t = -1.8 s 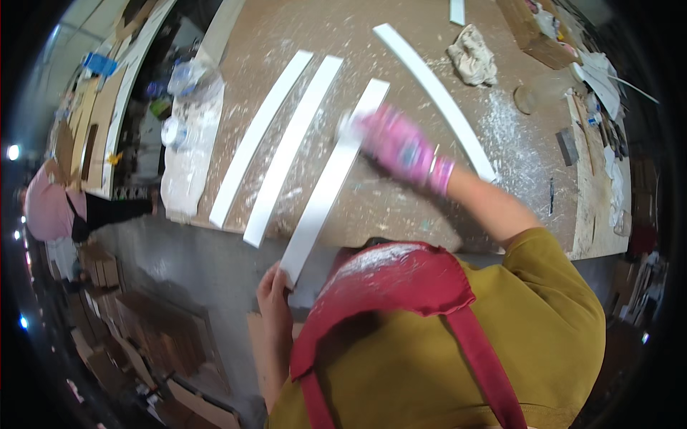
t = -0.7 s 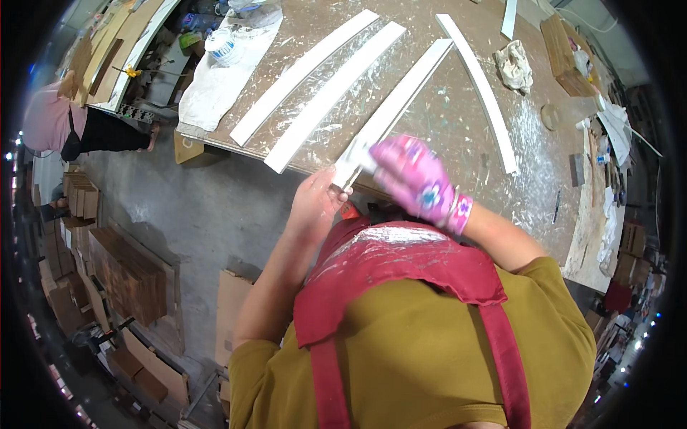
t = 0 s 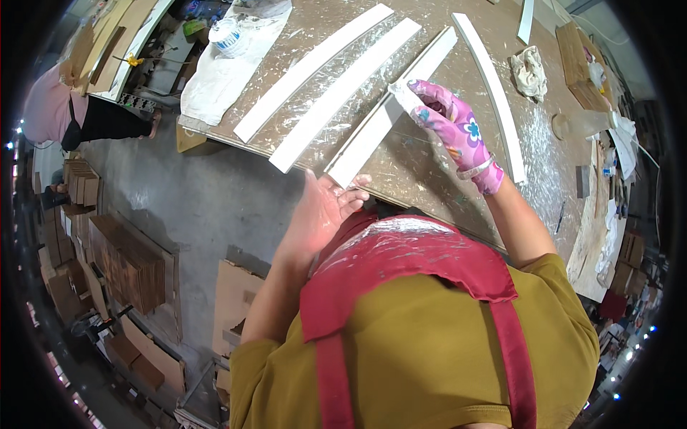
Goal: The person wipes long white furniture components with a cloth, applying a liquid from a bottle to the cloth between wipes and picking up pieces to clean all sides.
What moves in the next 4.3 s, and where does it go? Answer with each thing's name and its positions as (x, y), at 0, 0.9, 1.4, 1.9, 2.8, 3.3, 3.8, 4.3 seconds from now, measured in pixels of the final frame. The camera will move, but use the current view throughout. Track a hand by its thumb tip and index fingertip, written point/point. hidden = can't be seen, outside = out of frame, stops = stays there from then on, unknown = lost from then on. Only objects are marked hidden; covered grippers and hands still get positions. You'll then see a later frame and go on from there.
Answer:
small white wiping cloth: (405, 95) (369, 98) (479, 32) (365, 177) (442, 24) (488, 62) (530, 125) (492, 140)
long white furniture strip: (386, 113) (378, 114) (376, 105) (396, 97) (373, 106) (366, 93) (357, 87) (357, 87)
long white furniture strip: (496, 93) (496, 93) (496, 93) (496, 93) (496, 93) (496, 93) (496, 93) (461, 96)
left hand: (330, 170)/(354, 166) (329, 195)/(333, 192) (313, 187)/(320, 184) (339, 172)/(356, 173) (305, 190)/(323, 212) (301, 175)/(308, 198) (372, 172)/(385, 183) (454, 176)/(445, 139)
right hand: (419, 109)/(411, 89) (396, 116)/(380, 95) (488, 41)/(487, 31) (392, 196)/(382, 169) (451, 34)/(449, 23) (495, 75)/(494, 62) (530, 134)/(531, 125) (504, 150)/(493, 138)

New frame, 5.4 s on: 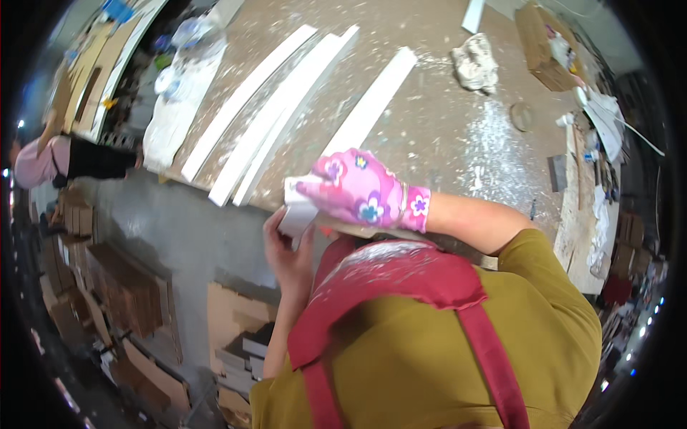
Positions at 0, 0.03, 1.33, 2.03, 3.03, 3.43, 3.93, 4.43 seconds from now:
small white wiping cloth: (298, 191) (305, 171) (376, 115) (424, 36) (323, 240) (366, 130) (302, 176) (399, 32)
long white furniture strip: (350, 134) (350, 131) (364, 134) (370, 121) (369, 120) (349, 123) (358, 119) (353, 124)
left hand: (313, 225)/(289, 207) (310, 228)/(285, 210) (303, 209)/(312, 202) (298, 222)/(305, 213) (319, 201)/(328, 185) (321, 199)/(325, 195) (320, 215)/(321, 221) (291, 231)/(294, 238)
right hand: (336, 192)/(314, 168) (343, 178)/(321, 153) (401, 134)/(385, 117) (433, 46)/(431, 33) (360, 234)/(339, 214) (382, 143)/(371, 122) (334, 188)/(319, 167) (412, 43)/(404, 31)

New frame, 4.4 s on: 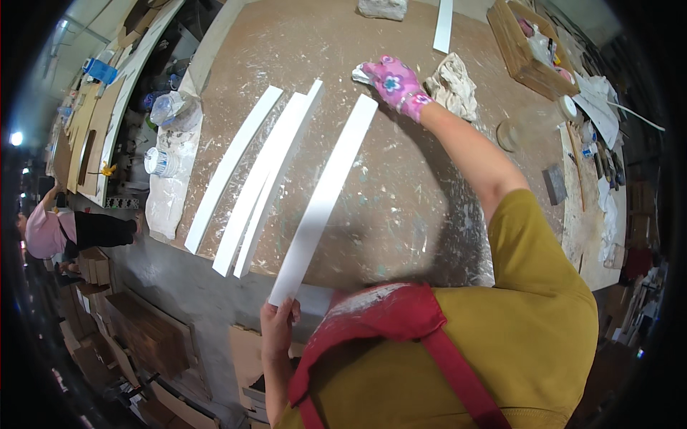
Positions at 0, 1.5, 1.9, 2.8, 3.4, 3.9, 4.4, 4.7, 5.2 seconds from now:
small white wiping cloth: (362, 74) (260, 298) (288, 272) (372, 85) (287, 219) (278, 284) (384, 71) (398, 91) (384, 83)
long white furniture strip: (324, 195) (320, 205) (324, 201) (321, 194) (313, 198) (322, 194) (329, 204) (332, 192) (336, 187)
left hand: (288, 296)/(293, 300) (294, 295)/(288, 283) (271, 278)/(294, 271) (283, 281)/(299, 275) (289, 277)/(308, 267) (295, 282)/(304, 285) (278, 298)/(274, 281) (291, 256)/(278, 235) (327, 223)/(311, 199)
right hand: (376, 83)/(366, 71) (289, 304)/(260, 292) (318, 283)/(292, 269) (388, 92)/(383, 76) (311, 229)/(293, 205) (314, 279)/(286, 269) (394, 77)/(389, 66) (407, 95)/(403, 86) (395, 93)/(394, 80)

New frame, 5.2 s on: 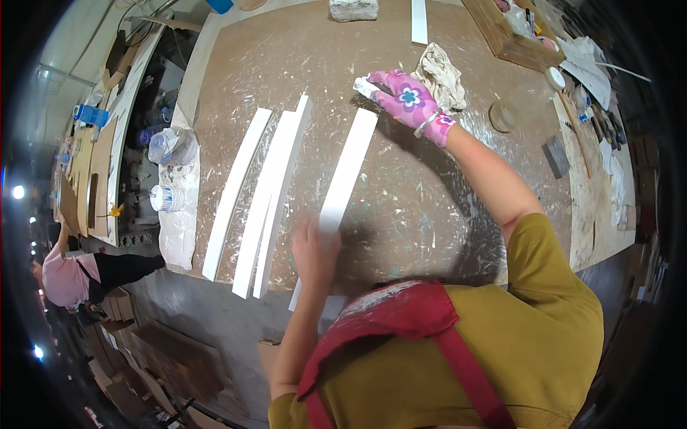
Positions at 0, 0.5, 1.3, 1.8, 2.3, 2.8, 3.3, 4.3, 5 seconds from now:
small white wiping cloth: (366, 88) (388, 85) (416, 98) (411, 251) (469, 240) (416, 310) (473, 185) (365, 121) (374, 138)
long white furniture strip: (279, 193) (279, 193) (279, 193) (279, 193) (279, 193) (279, 193) (279, 193) (273, 199) (287, 213)
long white furniture strip: (337, 198) (326, 203) (261, 193) (317, 168) (334, 170) (373, 182) (385, 173) (387, 188) (387, 188)
left hand: (334, 234)/(315, 213) (323, 255)/(301, 233) (278, 205)/(261, 189) (290, 135)/(286, 131) (295, 126)/(334, 129) (356, 132)/(375, 149) (391, 165)/(369, 150) (274, 244)/(262, 230) (263, 177)/(264, 168)
right hand: (378, 96)/(375, 83) (398, 89)/(391, 82) (430, 121)/(420, 88) (431, 262)/(429, 243) (470, 258)/(487, 232) (452, 289)/(433, 312) (478, 206)/(483, 174) (371, 132)/(364, 99) (395, 150)/(381, 131)

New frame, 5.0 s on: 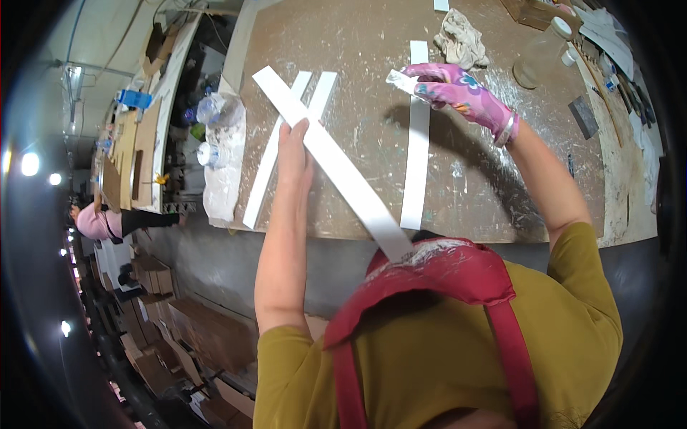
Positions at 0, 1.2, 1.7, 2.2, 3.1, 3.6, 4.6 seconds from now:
small white wiping cloth: (403, 82) (456, 138) (394, 159) (415, 128) (364, 65) (356, 49) (402, 140)
long white furniture strip: (327, 156) (337, 95) (355, 98) (359, 146) (365, 146) stops
long white furniture strip: (316, 113) (316, 113) (316, 113) (316, 113) (316, 143) (300, 142) (310, 111)
left hand: (306, 121)/(307, 116) (316, 73)/(332, 75) (336, 75)/(338, 72) (368, 140)/(356, 125) (308, 187)/(290, 170) (285, 181)/(266, 164) (285, 72)/(299, 72)
right hand: (421, 89)/(409, 78) (457, 153)/(464, 120) (422, 176)/(409, 153) (432, 143)/(427, 112) (372, 68)/(374, 52) (377, 49)/(362, 44) (412, 162)/(410, 114)

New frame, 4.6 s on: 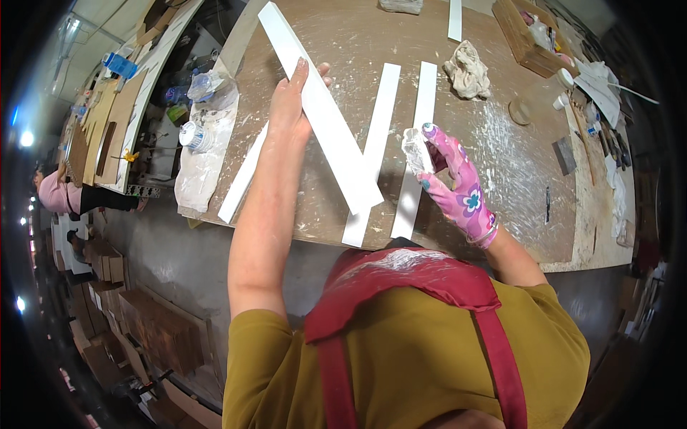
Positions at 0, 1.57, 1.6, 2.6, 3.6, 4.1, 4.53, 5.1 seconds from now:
small white wiping cloth: (415, 152) (456, 144) (456, 144) (368, 71) (413, 168) (447, 120) (349, 163) (271, 165)
long white furniture strip: (321, 107) (317, 117) (320, 126) (339, 153) stops
long white furniture strip: (245, 172) (245, 172) (245, 172) (293, 138) (326, 103) (319, 98) (324, 116) (161, 140)
left hand: (302, 62)/(312, 66) (321, 105)/(310, 93) (329, 116)/(317, 102) (297, 150)/(277, 127) (283, 59)/(291, 61) (268, 68)/(284, 67) (303, 75)/(314, 73) (136, 102)/(153, 90)
right hand: (420, 175)/(428, 129) (453, 152)/(467, 129) (454, 152)/(468, 131) (373, 84)/(379, 59) (417, 193)/(427, 156) (444, 147)/(457, 113) (361, 171)/(364, 158) (280, 175)/(279, 155)

